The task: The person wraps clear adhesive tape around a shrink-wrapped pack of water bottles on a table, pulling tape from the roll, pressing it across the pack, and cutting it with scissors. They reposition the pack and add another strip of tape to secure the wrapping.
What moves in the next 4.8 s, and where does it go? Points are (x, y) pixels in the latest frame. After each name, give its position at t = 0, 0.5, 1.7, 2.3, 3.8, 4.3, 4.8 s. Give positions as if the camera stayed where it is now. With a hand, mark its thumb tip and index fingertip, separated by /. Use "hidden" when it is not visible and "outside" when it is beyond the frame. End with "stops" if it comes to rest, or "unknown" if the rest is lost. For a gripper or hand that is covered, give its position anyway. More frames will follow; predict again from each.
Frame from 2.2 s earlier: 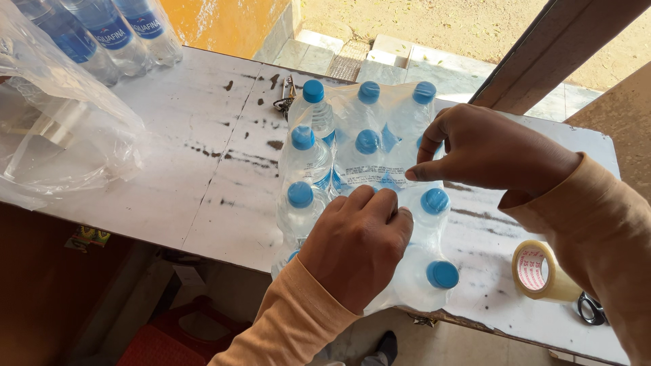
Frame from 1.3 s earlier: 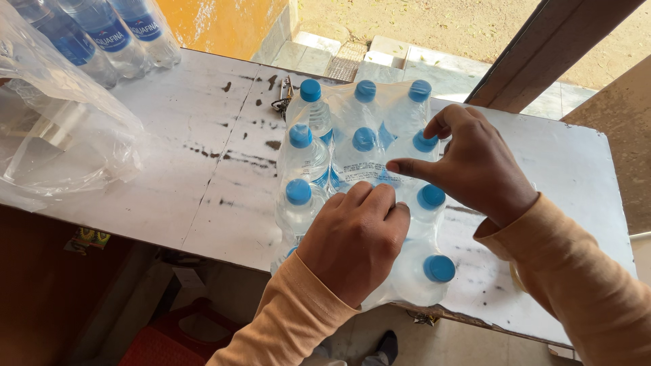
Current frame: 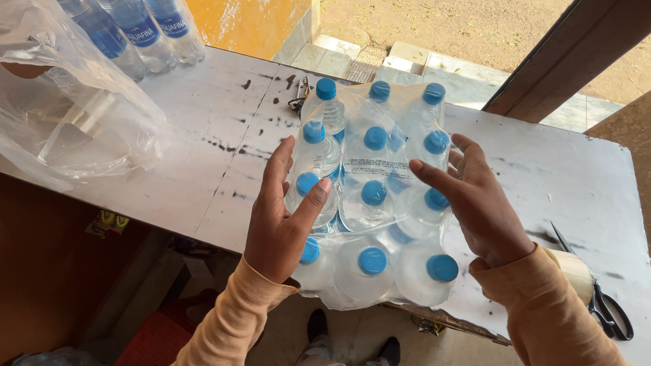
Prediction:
shrink-wrapped pack of blue-capped water bottles: (370, 193) (373, 195) (409, 183) (395, 185) stops
left hand: (325, 186)/(297, 141) (283, 175)/(292, 155) (366, 224)/(331, 206) (385, 259)/(361, 195) (421, 213)/(425, 189) (452, 265)/(458, 228) outside
right hand: (417, 171)/(447, 142) (491, 213)/(461, 188) (560, 183)/(513, 171) (447, 222)/(456, 172) (449, 217)/(443, 199) (470, 247)/(474, 235) (568, 353)/(580, 337)

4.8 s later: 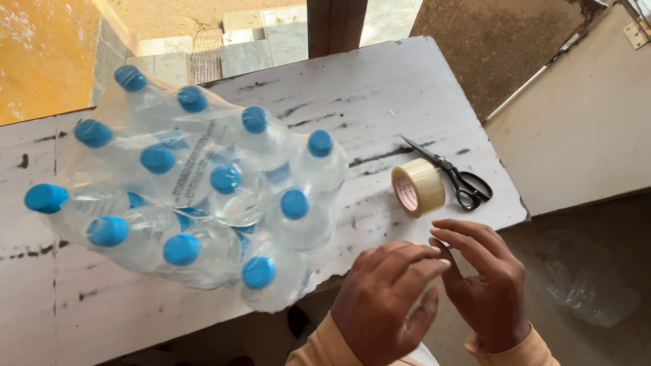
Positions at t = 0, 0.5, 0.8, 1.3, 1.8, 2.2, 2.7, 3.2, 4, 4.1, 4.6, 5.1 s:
left hand: (432, 292)/(441, 264) (429, 196)/(423, 170) (419, 186)/(413, 159) (412, 171)/(406, 163) (418, 183)/(406, 175) (416, 183)/(406, 176) (398, 168)/(393, 166) (418, 188)/(410, 179) (408, 177)/(400, 177) (405, 176)/(397, 177) (396, 176)/(389, 174) (404, 165)/(395, 167)
right hand: (435, 247)/(436, 230) (474, 206)/(476, 192) (431, 204)/(432, 182) (423, 207)/(420, 190) (425, 211)/(420, 195) (426, 210)/(420, 192) (429, 214)/(421, 198) (431, 221)/(423, 204) (425, 214)/(416, 198) (425, 212)/(417, 195) (424, 205)/(419, 190) (416, 190)/(411, 177)

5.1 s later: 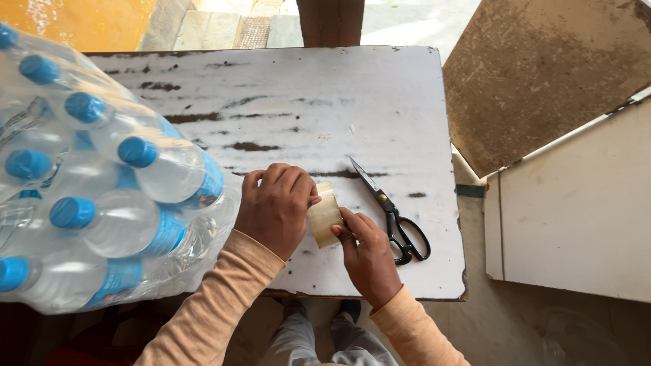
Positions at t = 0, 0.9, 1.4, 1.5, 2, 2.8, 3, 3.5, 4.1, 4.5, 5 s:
black-handled scissors: (389, 207) (389, 207) (390, 205) (390, 205) (441, 185) (396, 173) (390, 174) (382, 173) (390, 169) (411, 170) (406, 189)
small strip of clear tape: hidden hidden hidden hidden hidden hidden hidden hidden hidden (340, 134) (319, 125)
left hand: (317, 196)/(307, 196) (323, 235)/(314, 182) (314, 216)/(321, 162) (316, 215)/(322, 161) (316, 214)/(320, 159) (316, 216)/(319, 159) (318, 217)/(320, 159) (318, 219)/(320, 161) (318, 213)/(326, 146) (320, 210)/(330, 132) (318, 232)/(318, 131)
right hand: (335, 227)/(339, 210) (343, 217)/(348, 206) (398, 245)/(411, 225) (397, 245)/(413, 233) (450, 228)/(454, 207) (410, 222)/(425, 186) (404, 219)/(416, 181) (398, 217)/(405, 184) (403, 208)/(410, 188) (413, 205)/(435, 201) (404, 221)/(426, 226)

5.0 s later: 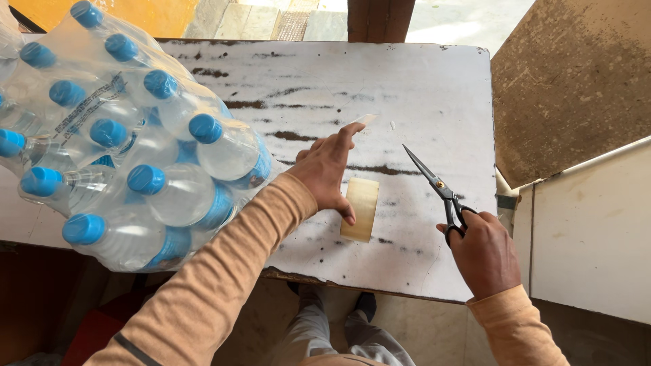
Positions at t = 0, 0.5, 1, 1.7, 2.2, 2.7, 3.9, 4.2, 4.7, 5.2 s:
roll of clear adhesive tape: (359, 209) (359, 214) (360, 213) (343, 237) (343, 237) (343, 237) (355, 268) (353, 240) (347, 196) (341, 188)
black-handled scissors: (445, 192) (435, 194) (434, 194) (407, 203) stops
small strip of clear tape: (364, 121) (352, 133) (348, 141) (205, 197) (140, 191) (190, 189) (385, 233) (380, 214) (364, 161) (355, 159)
left hand: (353, 227)/(362, 127) (357, 236)/(345, 142) (360, 232)/(341, 151) (181, 216)/(237, 195) (131, 221)/(199, 190) (154, 291)/(214, 217) (101, 176)/(95, 160) (109, 180)/(100, 163) (115, 187)/(104, 165) (106, 183)/(98, 164)
right hand: (440, 225)/(462, 232) (441, 231)/(452, 224) (437, 233)/(451, 222) (314, 224)/(314, 204) (219, 196)/(229, 185) (268, 217)/(267, 213) (340, 266)/(418, 245) (338, 250)/(410, 226) (327, 205)/(386, 176) (337, 190)/(391, 167)

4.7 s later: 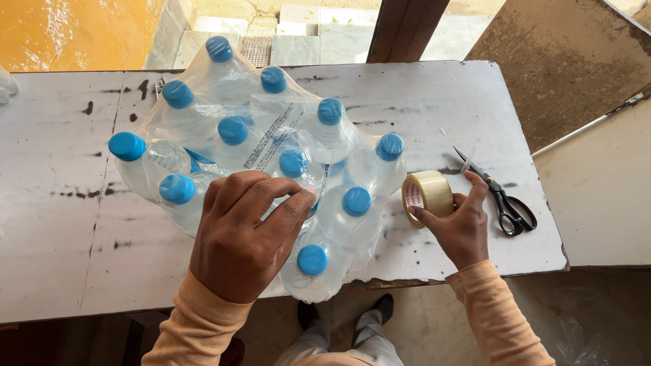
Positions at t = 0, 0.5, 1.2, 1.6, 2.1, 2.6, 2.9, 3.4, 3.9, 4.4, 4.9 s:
small strip of clear tape: (468, 162) (470, 161) (339, 166) (336, 168) (321, 174) (320, 174) (327, 175) (328, 172) (320, 161) (318, 156) (322, 163)
left hand: (304, 214)/(310, 193) (304, 211)/(310, 192) (304, 217)/(311, 194) (306, 216)/(313, 195) (310, 207)/(314, 194) (313, 206)/(319, 197) (312, 207)/(317, 200) (305, 214)/(314, 194) (307, 216)/(310, 193) (306, 208)/(312, 192) (310, 188)/(319, 175)
right hand: (414, 209)/(466, 174) (430, 193)/(476, 165) (364, 160)/(366, 168) (359, 162)/(367, 176) (353, 176)/(375, 180) (356, 178)/(378, 182) (354, 175)/(372, 176) (378, 160)/(398, 151) (333, 173)/(321, 152) (333, 155)/(333, 146) (337, 163)/(325, 148)

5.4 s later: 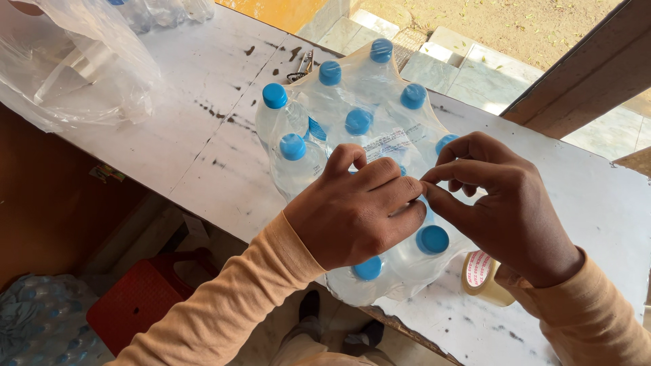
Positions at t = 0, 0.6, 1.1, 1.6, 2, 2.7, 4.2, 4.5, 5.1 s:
shrink-wrapped pack of blue-capped water bottles: (363, 173) (363, 173) (363, 173) (363, 173) (363, 173) (363, 173) (366, 186) (368, 180) (377, 190)
left hand: (404, 207)/(403, 209) (398, 212)/(398, 211) (384, 212)/(395, 194) (372, 219)/(397, 202) (375, 215)/(379, 210) (309, 194)/(310, 174) (297, 123)/(333, 89) (295, 128)/(322, 90) (440, 126)/(412, 122)
right hand: (424, 196)/(427, 179) (421, 205)/(430, 164) (442, 167)/(444, 156) (440, 180)/(436, 166) (405, 194)/(435, 108) (434, 193)/(441, 174) (343, 289)/(461, 267) (361, 289)/(490, 253) (335, 217)/(349, 215)

